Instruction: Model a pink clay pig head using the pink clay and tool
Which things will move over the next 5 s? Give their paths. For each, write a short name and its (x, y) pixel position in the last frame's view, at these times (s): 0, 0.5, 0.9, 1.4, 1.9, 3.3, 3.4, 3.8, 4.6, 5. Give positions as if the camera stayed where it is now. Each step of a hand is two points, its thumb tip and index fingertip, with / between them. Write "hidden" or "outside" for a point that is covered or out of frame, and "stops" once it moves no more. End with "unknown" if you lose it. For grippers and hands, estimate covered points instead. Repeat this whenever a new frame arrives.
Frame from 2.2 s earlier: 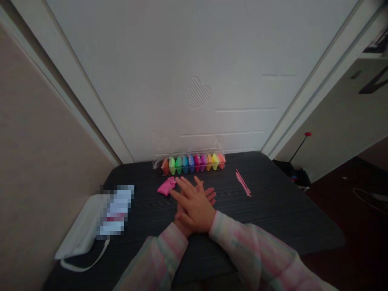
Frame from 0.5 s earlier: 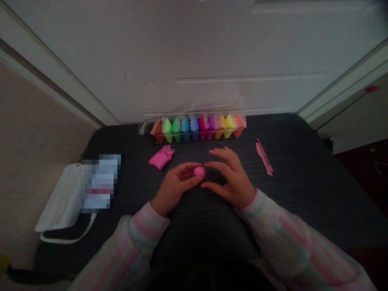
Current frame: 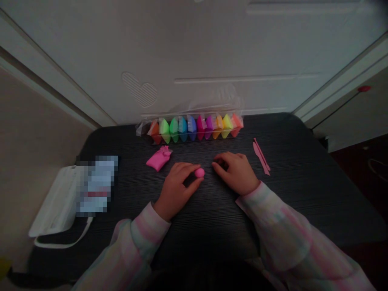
pink clay ball: (199, 173) (203, 174) (207, 182) (213, 193) stops
left hand: (203, 180)/(205, 168) (204, 183)/(207, 171) (207, 189)/(214, 181) (200, 193)/(213, 181) (165, 156)/(165, 152) (164, 156)/(166, 155) stops
right hand: (213, 164)/(214, 161) (221, 156)/(218, 151) (283, 135)/(275, 126) (250, 158)/(226, 126) (166, 238)/(162, 197) (169, 251)/(163, 207) (165, 227)/(163, 190) (168, 235)/(162, 194) (196, 224)/(191, 187) (182, 201)/(181, 170)

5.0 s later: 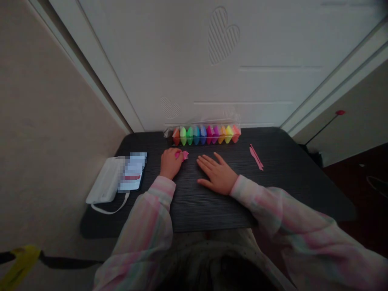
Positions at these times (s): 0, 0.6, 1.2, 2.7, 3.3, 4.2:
pink clay ball: (220, 177) (220, 177) (220, 177) (220, 177) (224, 174) (215, 171)
left hand: (182, 153)/(182, 153) (181, 153)/(182, 154) (182, 153)/(183, 154) (181, 151)/(182, 151) (207, 162)/(210, 161) (213, 166)/(216, 162)
right hand: (198, 182)/(196, 162) (202, 183)/(200, 163) (207, 186)/(206, 165) (234, 170)/(230, 159) (221, 184)/(222, 171) (211, 178)/(212, 165)

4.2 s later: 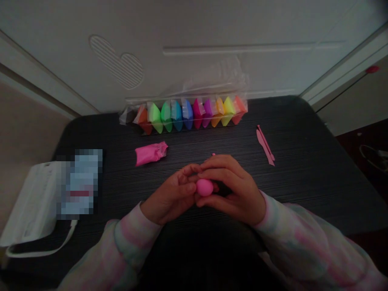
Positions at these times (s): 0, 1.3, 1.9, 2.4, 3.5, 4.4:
pink clay ball: (205, 188) (203, 188) (200, 185) (200, 185) (188, 164) (195, 164)
left hand: (200, 187)/(206, 170) (198, 184)/(209, 165) (194, 177)/(206, 165) (199, 183)/(207, 174) (184, 162)/(189, 154) (197, 172)/(196, 156)
right hand: (197, 205)/(198, 181) (198, 201)/(197, 181) (199, 196)/(197, 177) (197, 196)/(195, 176) (262, 132)/(207, 138) (211, 161)/(211, 156)

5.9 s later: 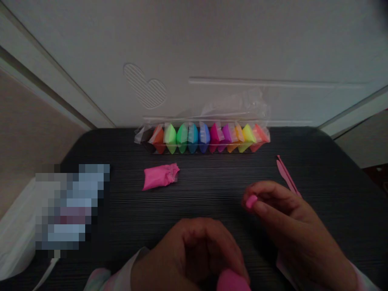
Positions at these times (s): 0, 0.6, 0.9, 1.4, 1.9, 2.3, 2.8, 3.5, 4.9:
pink clay ball: (233, 284) (237, 249) (234, 236) (227, 220) (228, 222) (228, 222) (228, 223) (228, 223) (224, 218)
small pink clay piece: (251, 201) (265, 227) (255, 223) (242, 210) (239, 212) (239, 211) (240, 211) (238, 213) (240, 217)
right hand: (249, 205)/(248, 195) (263, 235)/(264, 220) (251, 227)/(253, 222) (242, 216)/(241, 204) (238, 219)/(239, 206) (240, 216)/(240, 202) (239, 216)/(241, 206) (238, 218)/(238, 208) (240, 224)/(231, 215)

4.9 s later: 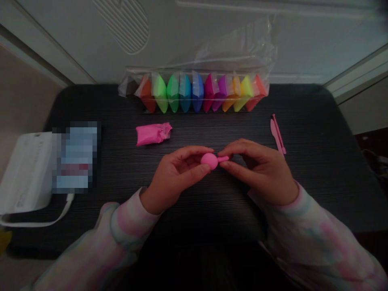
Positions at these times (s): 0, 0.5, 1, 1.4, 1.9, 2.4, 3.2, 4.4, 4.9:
pink clay ball: (209, 161) (210, 161) (209, 160) (207, 161) (208, 160) (208, 161) (210, 163) (197, 144) (198, 142)
small pink clay piece: (223, 159) (223, 159) (223, 158) (221, 157) (222, 157) (221, 156) (223, 160) (222, 154) (219, 149)
left hand: (211, 169)/(213, 153) (212, 169)/(213, 153) (210, 167)/(212, 153) (209, 166)/(211, 152) (210, 165)/(211, 152) (210, 166)/(212, 152) (211, 171)/(213, 156) (199, 151)/(199, 140) (201, 149)/(203, 134)
right hand: (223, 165)/(216, 158) (221, 165)/(215, 162) (225, 164)/(219, 157) (224, 165)/(221, 149) (227, 160)/(224, 160) (229, 159)/(225, 159) (223, 167)/(216, 158) (220, 160)/(219, 153) (218, 154)/(214, 148)

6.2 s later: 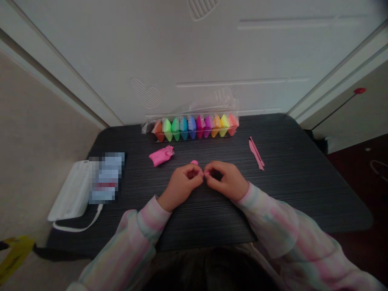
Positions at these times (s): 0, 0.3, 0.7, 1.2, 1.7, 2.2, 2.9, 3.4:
small pink clay piece: (206, 173) (221, 163) (217, 161) (214, 158) (216, 158) (213, 159) stops
small pink clay piece: (201, 172) (201, 170) (184, 159) stops
left hand: (204, 175)/(202, 178) (204, 172)/(204, 175) (185, 162)/(184, 159) (185, 161)/(186, 158) stops
right hand: (206, 177)/(205, 178) (219, 164)/(219, 166) (211, 165)/(217, 162) (215, 156)/(210, 159) (214, 157)/(219, 160) (211, 161)/(214, 158) stops

